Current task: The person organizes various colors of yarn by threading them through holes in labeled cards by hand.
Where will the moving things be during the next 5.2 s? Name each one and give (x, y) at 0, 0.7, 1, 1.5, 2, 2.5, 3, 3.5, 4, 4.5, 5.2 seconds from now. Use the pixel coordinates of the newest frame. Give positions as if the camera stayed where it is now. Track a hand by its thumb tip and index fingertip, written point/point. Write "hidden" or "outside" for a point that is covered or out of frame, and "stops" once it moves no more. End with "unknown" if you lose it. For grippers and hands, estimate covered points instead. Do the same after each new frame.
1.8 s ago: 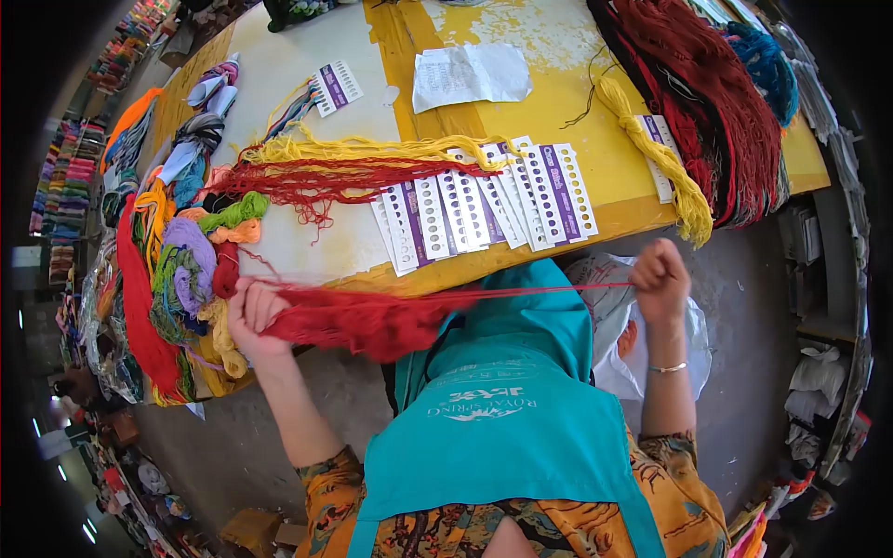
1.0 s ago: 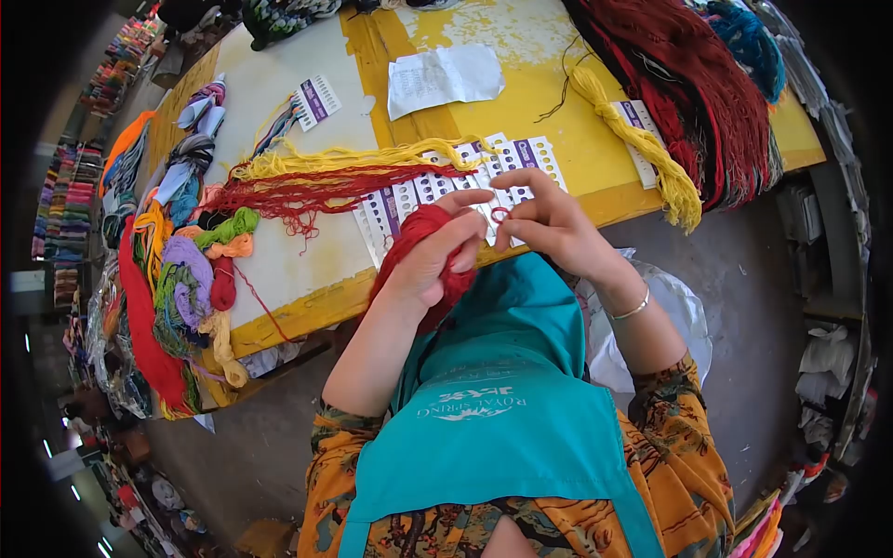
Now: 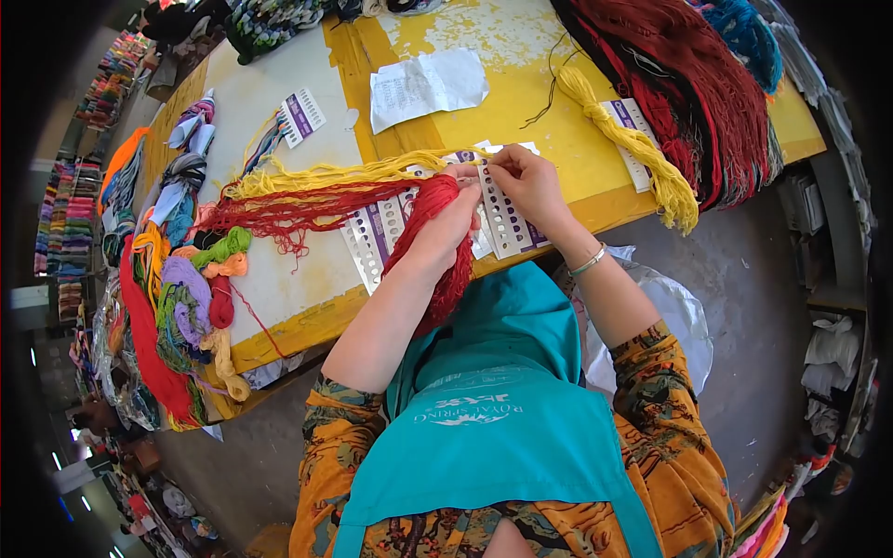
red yarn skein: (441, 248) (439, 256) (448, 254) (445, 253) (324, 285) (318, 287) (367, 293) (378, 287) (383, 288) (377, 297) (335, 341)
red yarn strand: (537, 234) (485, 178) (487, 174) (473, 164) (366, 193) (318, 211) hidden hidden hidden hidden hidden
red yarn strand: hidden hidden hidden hidden hidden hidden hidden hidden (391, 247) (387, 235) (606, 297)
white and purple hole card: (488, 202) (490, 209) (497, 208) (491, 207) (492, 207) (479, 214) (457, 206) stops
left hand: (481, 183)/(482, 174) (477, 183)/(483, 187) (472, 169)/(490, 182) (479, 166)/(486, 184) (266, 190)/(263, 206) (278, 226)/(316, 196) (356, 242)/(402, 218) (371, 234)/(408, 207) (378, 238)/(410, 214) (381, 239)/(407, 232) (203, 332)/(209, 346)
right hand: (492, 169)/(495, 166) (480, 175)/(488, 168) (485, 171)/(485, 163) (477, 159)/(480, 163) (486, 161)/(485, 163) (458, 183)/(459, 178) (403, 241)/(407, 246) (390, 252)/(391, 250) (413, 237)/(415, 236) (426, 226)/(430, 228) (733, 260)/(735, 277)

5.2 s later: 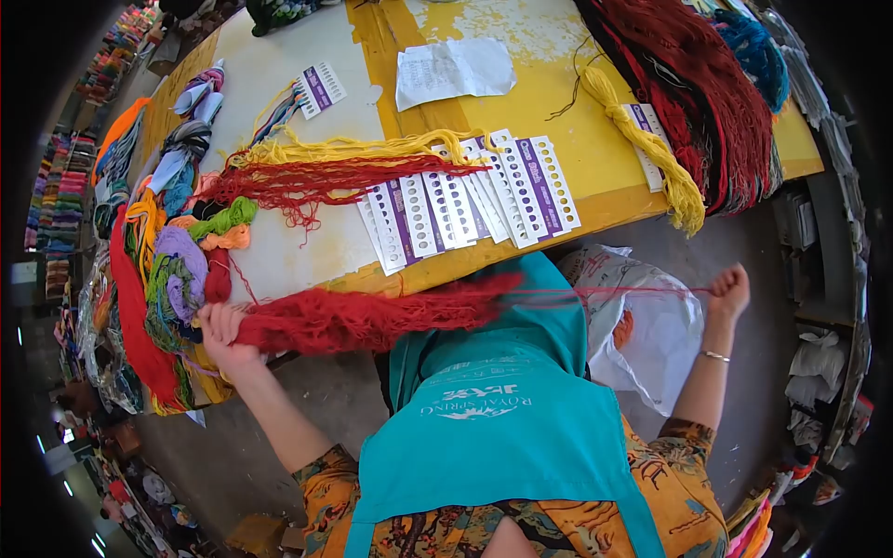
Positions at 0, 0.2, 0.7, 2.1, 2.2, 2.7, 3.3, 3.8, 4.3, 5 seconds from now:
red yarn skein: (342, 321) (336, 334) (464, 234) (478, 226) (475, 229) (483, 229) (304, 271) (236, 292) (268, 371) (329, 425)
red yarn strand: (614, 290) (694, 297) (534, 199) (578, 231) (575, 228) (527, 147) (369, 167) (320, 186) hidden hidden
left hand: (200, 306)/(206, 321) (202, 302)/(207, 305) (519, 195)/(521, 191) (501, 153)/(504, 158) (495, 153)/(498, 160) (527, 159)/(524, 176) (202, 175)/(203, 192) (263, 220)/(226, 178) (200, 416)/(192, 377) (318, 408)/(313, 402)
right hand: (735, 263)/(736, 278) (751, 262)/(749, 256) (530, 208)/(516, 167) (521, 152)/(522, 151) (512, 159)/(518, 156) (523, 128)/(516, 140) (525, 150)/(517, 142) (448, 178)/(443, 153) (308, 351)/(300, 343) (340, 415)/(324, 408)

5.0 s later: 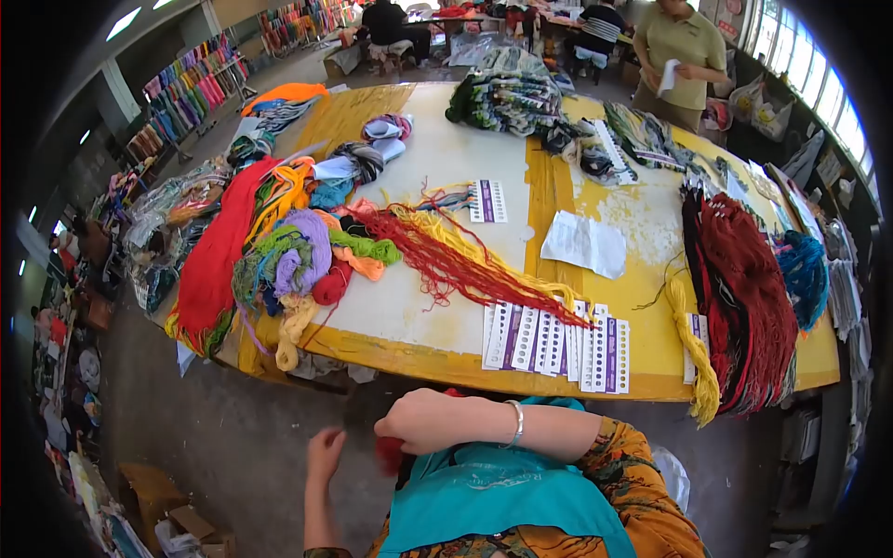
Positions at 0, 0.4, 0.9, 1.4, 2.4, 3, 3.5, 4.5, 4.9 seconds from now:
red yarn skein: (391, 446) (389, 436) (325, 423) (382, 441) (410, 429) (550, 411) (710, 374) (682, 343) (683, 344)
large maroon and black yarn bundle: (739, 296) (739, 296) (739, 296) (739, 296) (739, 296) (739, 296) (739, 296) (759, 290) (763, 287)
left hand: (345, 437)/(341, 430) (431, 474)/(456, 449) (326, 412)/(321, 385) (408, 465)/(413, 455) (394, 435)/(393, 427) (544, 382)/(550, 373) (723, 296)/(725, 296) (686, 347)/(694, 323) (685, 346)/(695, 321)
right hand: (407, 443)/(396, 432) (417, 417)/(407, 403) (380, 431)/(377, 421) (410, 428)/(395, 406) (418, 449)/(410, 401) (566, 439)/(537, 395) (714, 385)/(710, 357) (749, 314)/(754, 311) (759, 308)/(761, 313)

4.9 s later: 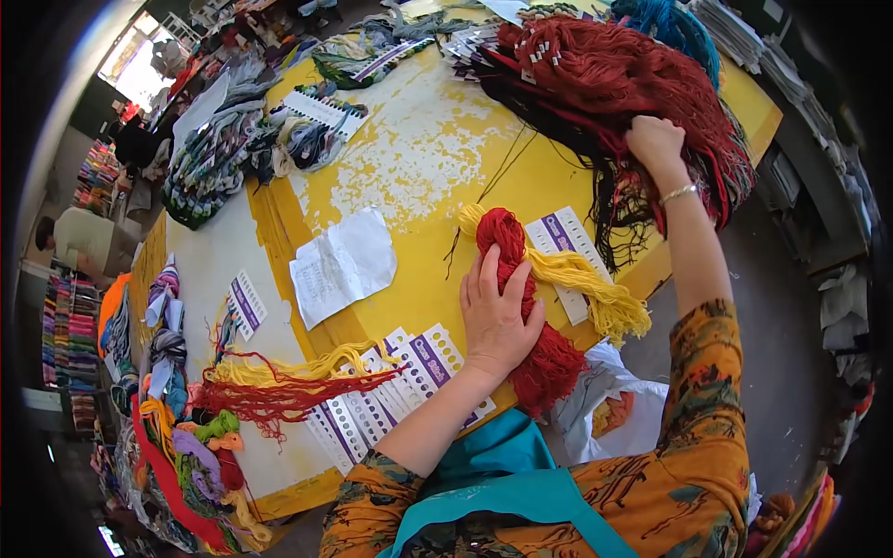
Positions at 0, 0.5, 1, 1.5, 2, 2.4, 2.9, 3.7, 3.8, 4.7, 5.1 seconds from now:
red yarn skein: (527, 307) (524, 302) (525, 303) (526, 308) (529, 310) (532, 309) (575, 298) (569, 281) (570, 285) (590, 215) (593, 222)
yellow yarn skein: (572, 273) (572, 273) (572, 273) (572, 273) (572, 273) (572, 273) (618, 273) (622, 270) (626, 290) (519, 202) (512, 215)
stack of white and purple cards: (568, 257) (568, 257) (568, 257) (568, 257) (559, 250) (576, 232) (587, 165) (419, 252) stops
left hand: (536, 302)/(525, 262) (535, 302)/(525, 263) (538, 302)/(526, 265) (537, 302)/(527, 267) (541, 304)/(534, 275) (539, 305)/(530, 272) (584, 251)/(566, 223) (535, 482)/(546, 457) (532, 497)/(545, 475) (351, 522)/(351, 510) (217, 499)/(209, 492)
right hand: (634, 130)/(643, 132) (504, 157)/(494, 146) (685, 208)/(678, 197) (593, 232)/(603, 227) (567, 249)/(579, 248) (584, 233)/(585, 231) (614, 139)/(604, 129) (555, 250)/(562, 213) (576, 251)/(585, 215) (544, 225)/(552, 190) (549, 241)/(546, 208)

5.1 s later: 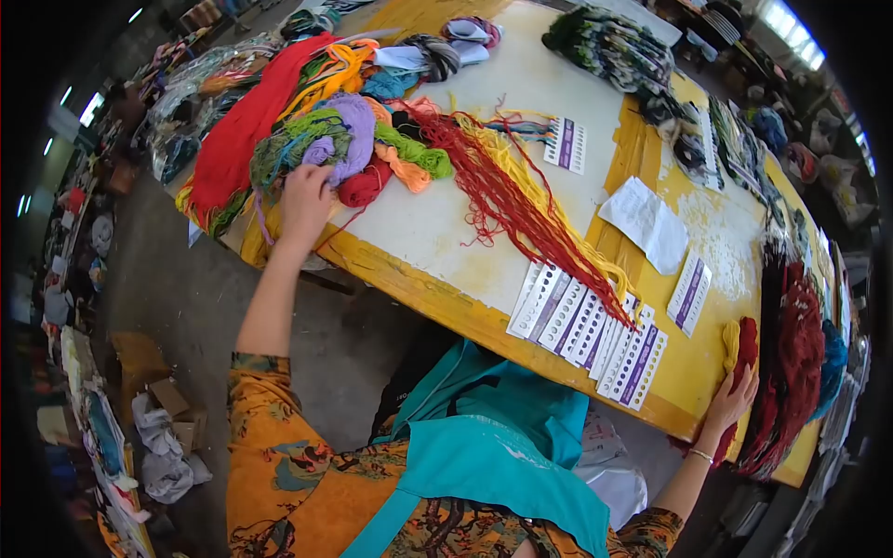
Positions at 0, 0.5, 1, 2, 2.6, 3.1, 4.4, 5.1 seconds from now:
lavender yarn skein: (343, 137) (319, 125) (328, 138) (222, 88) (160, 89) (68, 237) (303, 166) (303, 166)
thin knotted lavender yarn bundle: hidden hidden hidden hidden (262, 220) (262, 220) (284, 121) (242, 67)
left hand: (326, 186)/(328, 171) (290, 146)/(293, 137) (322, 176)/(308, 150) (190, 66)/(197, 60) unknown
right hand: (734, 374)/(751, 363) (697, 387)/(703, 381) unknown

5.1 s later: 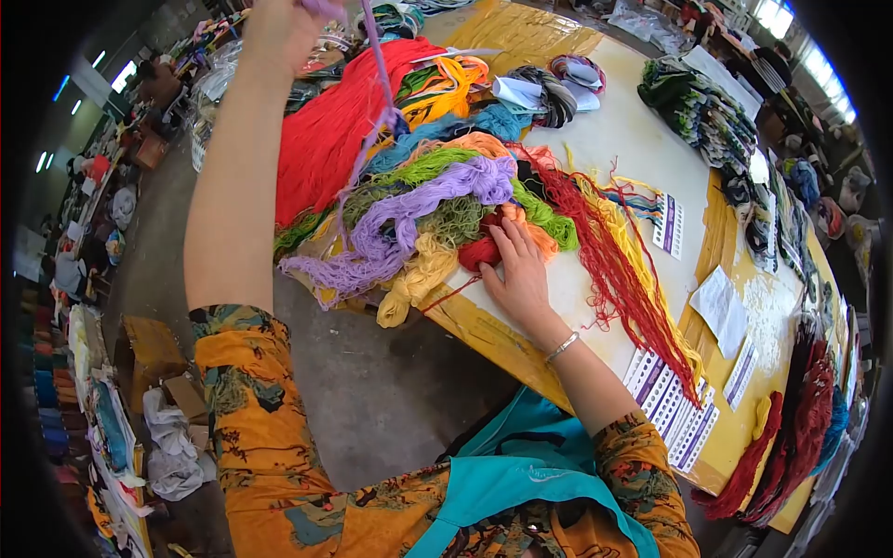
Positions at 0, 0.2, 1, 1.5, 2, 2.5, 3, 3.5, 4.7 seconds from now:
thin knotted lavender yarn bundle: (377, 70) (306, 116) (522, 351) (463, 444) (278, 547) (498, 405) (514, 318) (511, 389) (463, 419)
right hand: (486, 265)/(498, 228) (492, 261)/(501, 229) (565, 290)/(540, 285) (501, 424)/(479, 438) (463, 500)/(453, 469) (546, 447)/(538, 452) (618, 392)/(605, 394) (566, 434)/(560, 423) (569, 403)/(566, 393)

